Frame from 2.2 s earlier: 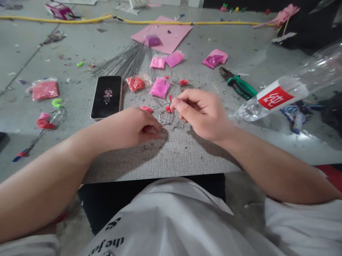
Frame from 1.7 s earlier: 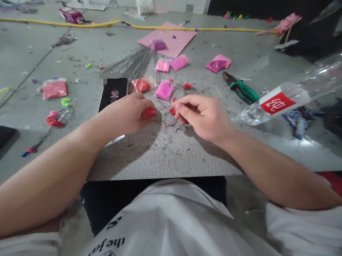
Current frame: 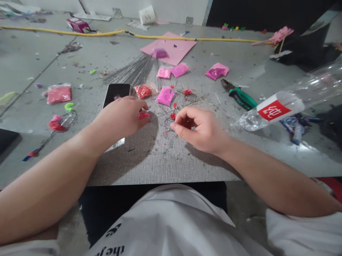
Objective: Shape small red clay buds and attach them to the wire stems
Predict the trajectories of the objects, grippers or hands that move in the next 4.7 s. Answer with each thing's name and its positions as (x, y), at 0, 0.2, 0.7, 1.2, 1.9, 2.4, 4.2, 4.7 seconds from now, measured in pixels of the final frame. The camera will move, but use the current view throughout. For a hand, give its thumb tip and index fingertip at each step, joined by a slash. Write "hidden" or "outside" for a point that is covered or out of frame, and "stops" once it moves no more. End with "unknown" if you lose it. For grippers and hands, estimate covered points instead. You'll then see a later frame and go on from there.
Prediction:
small red clay bud: (165, 146) (165, 146) hidden hidden hidden hidden (166, 135) (169, 121)
left hand: (150, 116)/(146, 111) (156, 115)/(151, 109) (168, 136)/(167, 144) (167, 134)/(167, 141) (167, 129)/(163, 137) (166, 127)/(164, 132) (164, 136)/(166, 139) (167, 126)/(170, 126)
right hand: (173, 127)/(177, 129) (173, 126)/(173, 128) (170, 138)/(168, 139) (173, 134)/(165, 136) (167, 136)/(171, 128) (172, 127)/(173, 124) (180, 115)/(179, 120) (181, 131)/(176, 126)

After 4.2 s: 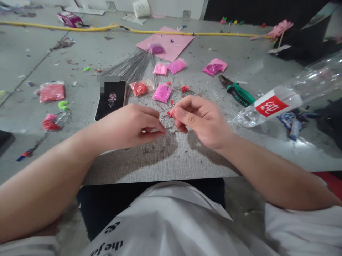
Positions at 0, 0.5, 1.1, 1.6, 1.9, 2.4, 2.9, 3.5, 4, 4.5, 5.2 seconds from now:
small red clay bud: (162, 133) (163, 119) (169, 122) stops
left hand: (161, 134)/(163, 137) (162, 123)/(164, 123) (168, 127)/(171, 126) (167, 128)/(171, 126) (167, 128)/(173, 126) (165, 126)/(171, 123) (165, 126)/(175, 124) (164, 126)/(174, 124) (169, 127)/(173, 124) (170, 129)/(173, 125) (168, 128)/(169, 126)
right hand: (175, 112)/(175, 117) (176, 129)/(171, 123) (174, 129)/(163, 123) (171, 127)/(161, 126) (171, 124)/(162, 128) (171, 124)/(161, 125) (171, 124)/(162, 126) (169, 123)/(163, 127) (170, 126)/(163, 129) (167, 126)/(165, 131) (166, 131)/(169, 134)

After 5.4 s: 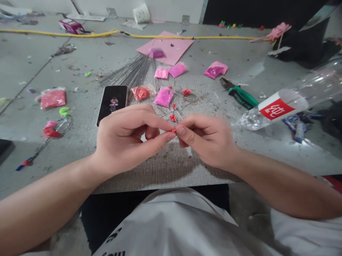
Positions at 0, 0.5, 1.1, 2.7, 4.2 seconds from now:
red clay lump: hidden hidden hidden (147, 121) (165, 124)
small red clay bud: (174, 131) (177, 135) (178, 137) (170, 152) (169, 153)
left hand: (173, 135)/(174, 134) (175, 139)/(176, 137) (174, 140)/(177, 140) (166, 149)/(166, 155) (171, 134)/(168, 122)
right hand: (172, 137)/(173, 140) (178, 140)/(174, 138) (177, 139)/(177, 144) (179, 118)/(181, 130) (174, 127)/(172, 129)

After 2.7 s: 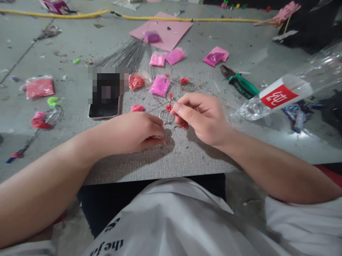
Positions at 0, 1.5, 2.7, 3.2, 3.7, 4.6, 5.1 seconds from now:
red clay lump: (138, 109) (158, 112) (143, 107) hidden hidden hidden hidden
tiny red clay petal: hidden hidden hidden hidden hidden (164, 120) (167, 113)
left hand: (161, 140)/(162, 146) (165, 124)/(163, 112) (153, 113)/(146, 110) (165, 113)/(164, 111) (167, 123)/(161, 133) (164, 122)/(154, 132) (162, 120)/(161, 124)
right hand: (172, 105)/(176, 119) (169, 117)/(167, 118) (171, 119)/(173, 122) (171, 122)/(169, 125) (168, 125)/(157, 122) (167, 125)/(162, 123) (167, 115)/(165, 110)

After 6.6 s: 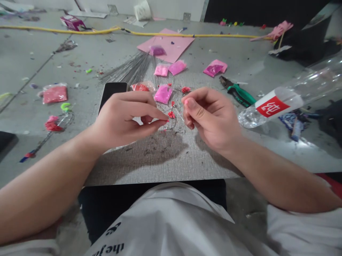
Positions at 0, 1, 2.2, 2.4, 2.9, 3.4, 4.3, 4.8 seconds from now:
tiny red clay petal: (185, 102) (170, 117) hidden hidden hidden hidden hidden hidden
left hand: (164, 125)/(170, 126) (168, 125)/(169, 119) (170, 131)/(177, 125) (169, 130)/(176, 124) (168, 130)/(172, 124) (169, 132)/(170, 126) (170, 132)/(171, 127) (168, 126)/(169, 124)
right hand: (185, 101)/(184, 106) (171, 121)/(172, 122) (167, 128)/(167, 128) (168, 127)/(167, 128) (168, 125)/(167, 128) (168, 124)/(167, 129) (165, 126)/(174, 133) (170, 119)/(177, 128)

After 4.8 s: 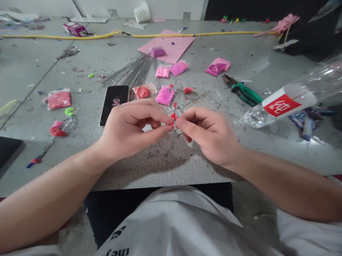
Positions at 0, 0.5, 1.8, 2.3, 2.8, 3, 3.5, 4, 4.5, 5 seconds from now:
red clay lump: hidden hidden (152, 120) (150, 124) (151, 119) (154, 118) (164, 123) (165, 127) (165, 127) (162, 122)
small red clay bud: (173, 124) (172, 131) (167, 150) (164, 151) stops
left hand: (171, 129)/(173, 127) (170, 135)/(172, 135) (166, 148)/(167, 153) (161, 127)/(161, 130) (155, 121)/(154, 119) (158, 123)/(156, 119) (169, 124)/(169, 119) (172, 128)/(175, 118) (172, 128)/(174, 123) (170, 126)/(167, 122)
right hand: (173, 122)/(181, 131) (179, 129)/(171, 127) (176, 143)/(178, 148) (176, 137)/(174, 141) (182, 123)/(175, 106) (181, 120)/(171, 113) (174, 123)/(174, 123) (176, 127)/(176, 129) (177, 127)/(176, 126) (184, 114)/(192, 129)

